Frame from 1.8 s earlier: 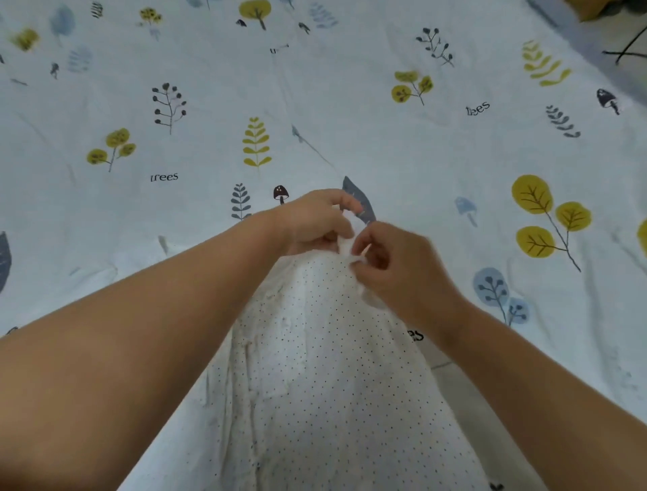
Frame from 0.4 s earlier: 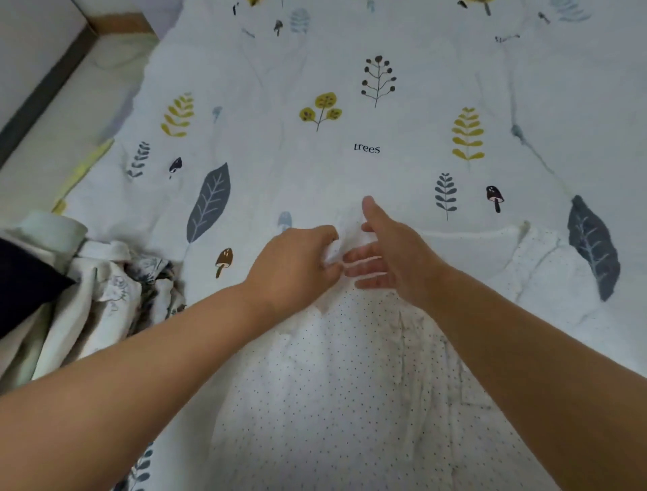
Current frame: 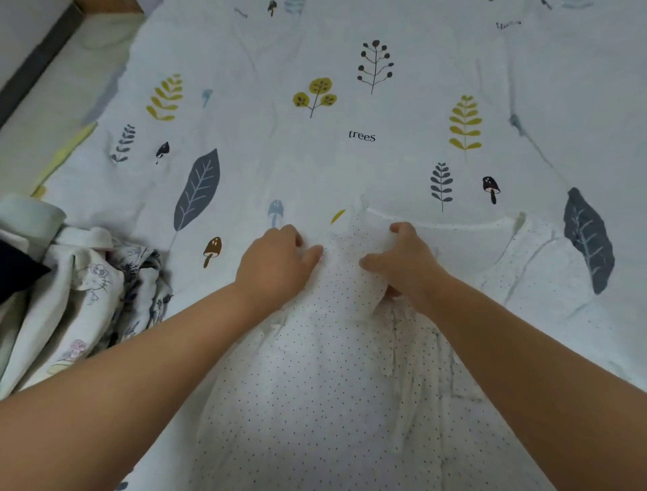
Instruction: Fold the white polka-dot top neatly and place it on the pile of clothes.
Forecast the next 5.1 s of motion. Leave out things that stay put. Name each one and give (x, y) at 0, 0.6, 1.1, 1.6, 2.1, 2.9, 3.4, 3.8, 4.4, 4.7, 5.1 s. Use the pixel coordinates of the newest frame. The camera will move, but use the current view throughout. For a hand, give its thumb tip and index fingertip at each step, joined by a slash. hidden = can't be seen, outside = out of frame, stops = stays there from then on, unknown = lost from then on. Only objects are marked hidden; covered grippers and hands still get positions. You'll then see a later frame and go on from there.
white polka-dot top: (420, 415) (431, 414) (430, 433) (434, 464) outside outside (442, 483) (432, 458) (438, 471) (452, 489) (446, 448)
left hand: (319, 240)/(302, 244) (346, 268)/(350, 228) (320, 298)/(311, 246) (227, 468)/(211, 459) outside outside/(380, 429) outside/(387, 473) outside outside outside outside
right hand: (362, 258)/(386, 223) (354, 285)/(374, 243) (430, 328)/(435, 275) outside outside outside/(531, 445) outside outside outside outside outside

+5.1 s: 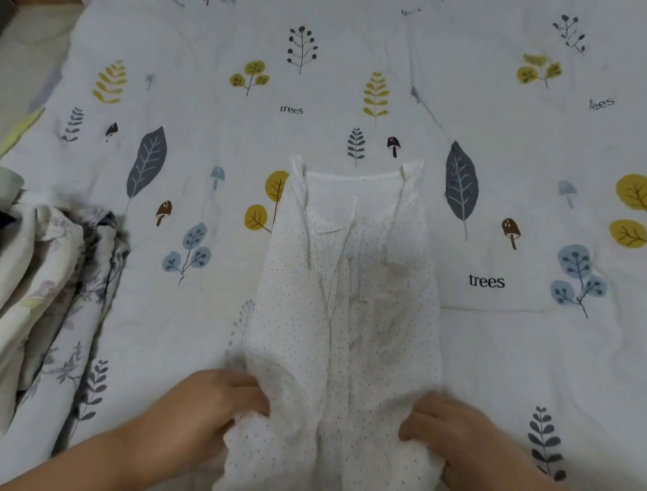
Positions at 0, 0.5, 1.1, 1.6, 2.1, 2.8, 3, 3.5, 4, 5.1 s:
white polka-dot top: (346, 324) (351, 239) (352, 233) (352, 234) (356, 231) (305, 214) (294, 214) (297, 222) (298, 225) hidden
left hand: (238, 432)/(267, 438) (283, 180)/(281, 198) (266, 178)/(244, 172) (329, 220)/(320, 186) (341, 242)/(338, 209) (298, 188)/(289, 191) (272, 178)/(243, 146) (289, 197)/(250, 164) (293, 216)/(282, 197) unknown
right hand: (428, 461)/(413, 467) (418, 189)/(414, 203) (437, 178)/(466, 168) (367, 228)/(378, 193) (411, 250)/(429, 244) (257, 247)/(258, 221) (300, 226)/(300, 192) (306, 220)/(319, 184) (307, 220)/(318, 209) outside

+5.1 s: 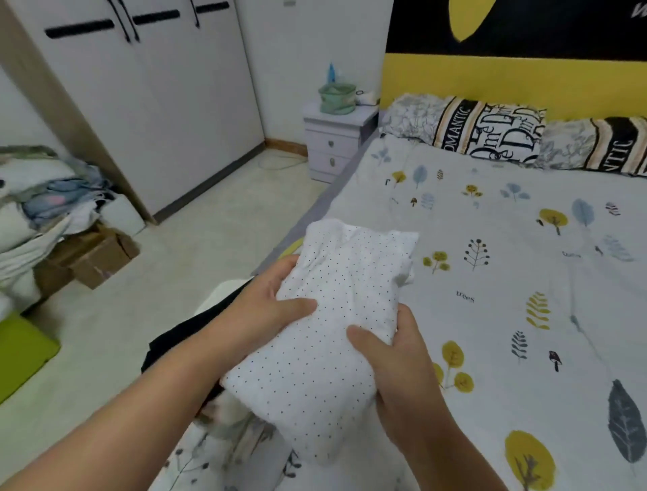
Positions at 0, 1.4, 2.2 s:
white polka-dot top: (329, 329) (228, 331) (228, 327)
left hand: (320, 304)/(326, 260) (220, 310)/(214, 296) (230, 309)/(243, 291)
right hand: (346, 328)/(360, 296) (253, 301)/(280, 294) (238, 312)/(248, 292)

